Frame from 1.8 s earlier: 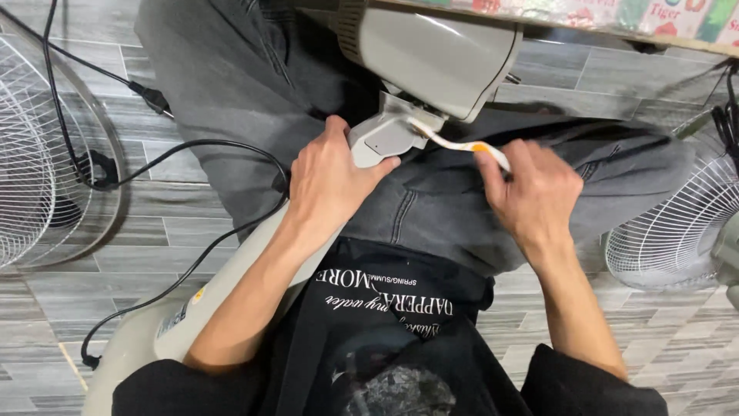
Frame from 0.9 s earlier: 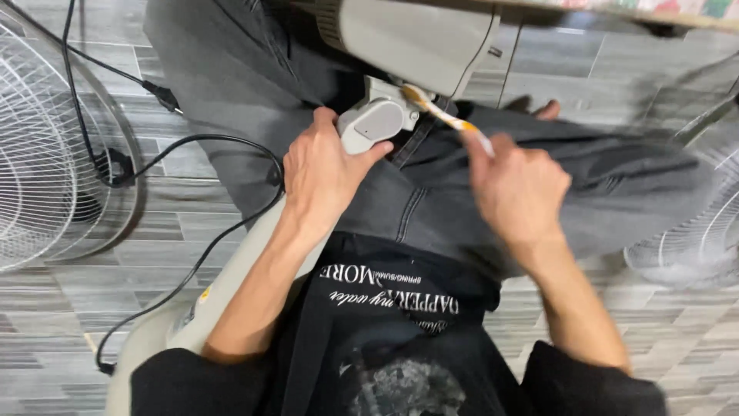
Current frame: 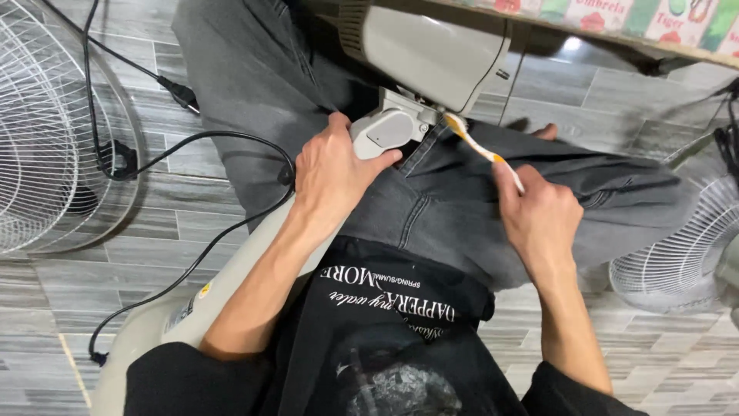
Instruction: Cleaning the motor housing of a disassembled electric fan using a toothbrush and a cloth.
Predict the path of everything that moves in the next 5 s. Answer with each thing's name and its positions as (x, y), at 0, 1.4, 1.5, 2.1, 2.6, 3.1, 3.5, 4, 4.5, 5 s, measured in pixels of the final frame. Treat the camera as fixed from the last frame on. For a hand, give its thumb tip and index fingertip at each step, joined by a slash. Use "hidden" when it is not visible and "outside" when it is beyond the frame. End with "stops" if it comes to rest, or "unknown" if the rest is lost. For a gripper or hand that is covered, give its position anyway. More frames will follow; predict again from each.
white and orange toothbrush: (487, 154) (505, 174) (473, 187) (429, 154) (429, 155) (417, 142) (414, 147) (446, 126) (474, 141) (458, 129)
beige fan body with motor housing and stand: (430, 55) (416, 60) (409, 59) (390, 61) (390, 51) (390, 44) (394, 49) (402, 46) (404, 44) (398, 46)
left hand: (394, 158)/(350, 136) (375, 169)/(351, 133) (371, 167)/(351, 133) (359, 162)/(346, 131) (359, 159)/(346, 125) stops
right hand: (492, 166)/(510, 191) (502, 189)/(499, 218) (484, 199)/(492, 218) (441, 153)/(473, 167) (447, 151)/(481, 168) (431, 154)/(454, 180) (432, 164)/(457, 187) (459, 144)/(483, 169) (481, 154)/(503, 179) (468, 140)/(492, 164)

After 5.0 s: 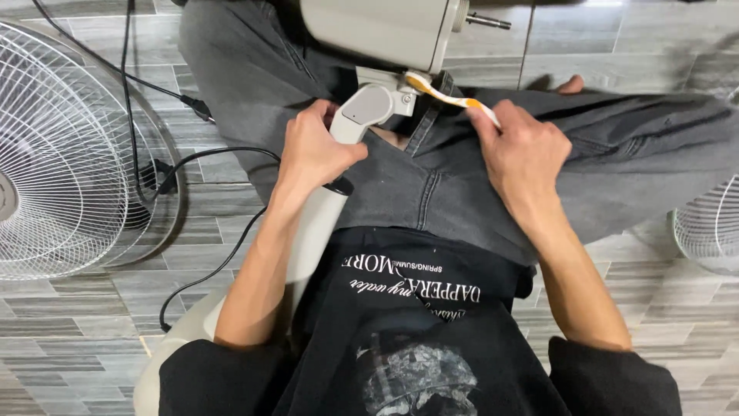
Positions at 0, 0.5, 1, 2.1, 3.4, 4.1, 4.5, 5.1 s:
white and orange toothbrush: (457, 102) (461, 99) (464, 91) (541, 93) (542, 134) (535, 128) (515, 92) (508, 64)
beige fan body with motor housing and stand: (379, 32) (392, 35) (378, 27) (390, 16) (407, 37) (451, 73) (447, 63) (431, 42)
left hand: (363, 147)/(344, 119) (363, 150)/(343, 123) (355, 149)/(339, 119) (348, 157)/(345, 132) (324, 156)/(340, 136) (340, 179)/(369, 166) (355, 193)/(362, 160) (345, 176)/(365, 148)
right hand: (469, 111)/(502, 132) (475, 109)/(512, 126) (476, 91)/(510, 99) (496, 119)/(534, 123) (469, 160)/(532, 126) (420, 147)/(525, 97) (416, 122)/(543, 71) (427, 94)/(505, 47)

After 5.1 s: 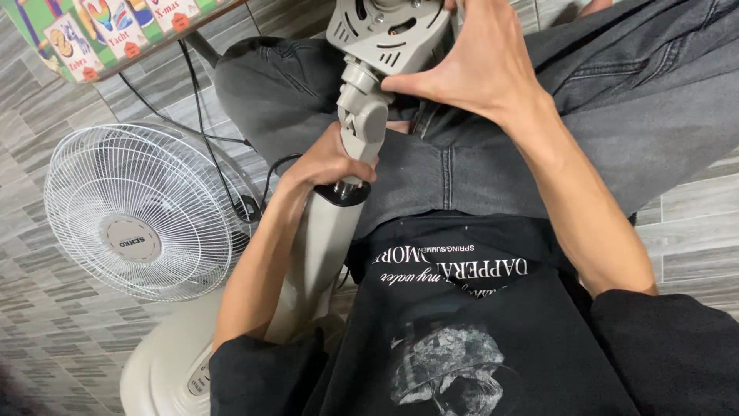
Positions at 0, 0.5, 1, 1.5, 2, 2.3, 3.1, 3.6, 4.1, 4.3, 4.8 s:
white and orange toothbrush: (457, 14) (431, 111) (395, 92) (410, 112) (447, 114) (421, 114) (440, 88) (426, 35) (459, 54) (469, 70) (485, 110)
beige fan body with motor housing and stand: (388, 32) (382, 39) (381, 31) (371, 32) (374, 36) (375, 32) (368, 36) (371, 38) (396, 46) (406, 52) (421, 57)
left hand: (369, 177)/(383, 147) (370, 179)/(373, 152) (369, 179)/(371, 155) (367, 178)/(369, 151) (355, 174)/(358, 153) (356, 172)/(359, 148) (350, 171)/(353, 153) (336, 171)/(348, 149) (348, 182)/(365, 163) (354, 182)/(383, 162) (399, 194)/(385, 166)
right hand: (394, 78)/(444, 1) (457, 120)/(477, 121) (421, 110)/(438, 116) (430, 123)/(451, 133) (475, 118)/(496, 120) (437, 125)/(467, 120) (458, 116)/(480, 142) (403, 117)/(440, 33) (417, 104)/(464, 53) (420, 107)/(475, 67) (422, 124)/(484, 81)

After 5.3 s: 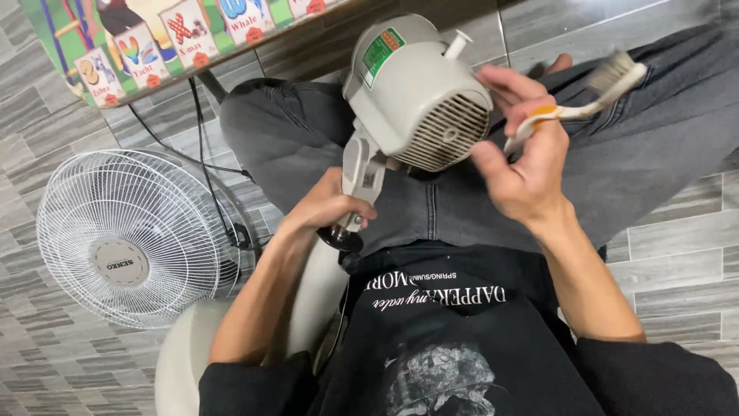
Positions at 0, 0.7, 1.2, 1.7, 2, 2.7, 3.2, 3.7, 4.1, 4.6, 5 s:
white and orange toothbrush: (563, 112) (598, 66) (569, 73) (604, 31) outside outside outside outside outside (265, 35) (283, 42)
beige fan body with motor housing and stand: (420, 97) (402, 90) (405, 81) (391, 86) (386, 84) (386, 145) stops
left hand: (367, 213)/(382, 180) (368, 201)/(366, 198) (370, 192)/(376, 185) (365, 184)/(333, 195) (352, 163)/(319, 183) outside outside outside (211, 20)/outside (236, 26)/outside (285, 16)/(286, 12)
right hand: (472, 144)/(510, 126) (568, 88)/(531, 108) (546, 98)/(521, 117) (567, 63)/(531, 88) outside unknown

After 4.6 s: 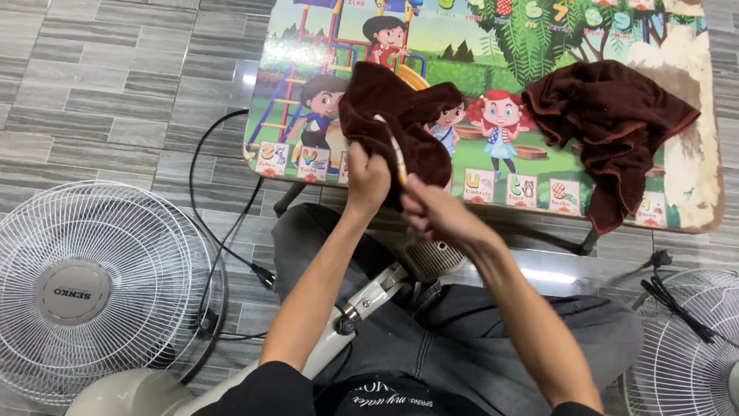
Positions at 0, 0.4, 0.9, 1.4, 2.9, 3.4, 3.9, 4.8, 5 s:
white and orange toothbrush: (400, 164) (401, 171) (406, 177) (408, 173) (449, 294) (442, 277) (437, 268) (448, 278) (434, 265)
beige fan body with motor housing and stand: (434, 254) (434, 254) (434, 254) (434, 254) (436, 225) (427, 228) (440, 233) stops
dark maroon cloth: (395, 125) (397, 114) (396, 113) (396, 119) (357, 146) stops
left hand: (381, 151)/(381, 135) (385, 158)/(384, 156) (389, 145)/(390, 141) (362, 120)/(363, 105) (408, 278)/(386, 242) (408, 261)/(388, 260) (419, 267)/(399, 227) stops
right hand: (410, 171)/(423, 210) (410, 168)/(419, 203) (413, 170)/(420, 205) (421, 184)/(432, 220) (457, 307)/(458, 303) (448, 286)/(452, 283) (444, 279)/(448, 277) (449, 291)/(455, 290) (444, 282)/(449, 281)

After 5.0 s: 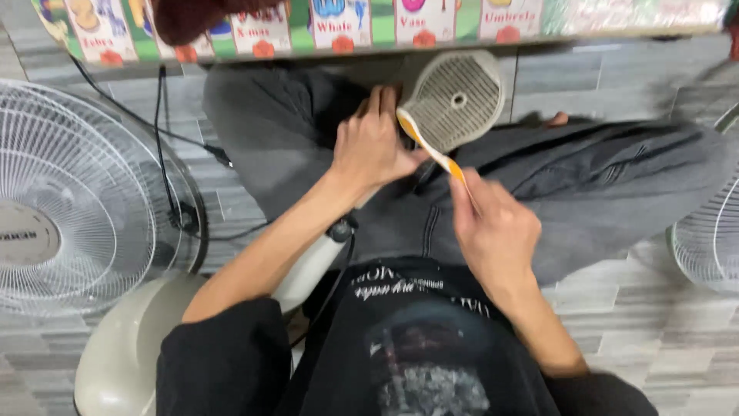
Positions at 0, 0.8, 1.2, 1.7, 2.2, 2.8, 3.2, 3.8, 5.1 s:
white and orange toothbrush: (445, 162) (474, 199) (463, 181) (476, 198) (483, 192) (451, 155) (491, 195) (495, 198) (493, 182)
right hand: (459, 187)/(466, 183) (484, 217)/(489, 210) (469, 199)/(477, 193) (487, 212)/(492, 215) (485, 203)/(493, 200) (467, 180)/(477, 177) (498, 215)/(506, 211) (501, 215)/(509, 212) (498, 205)/(505, 197)

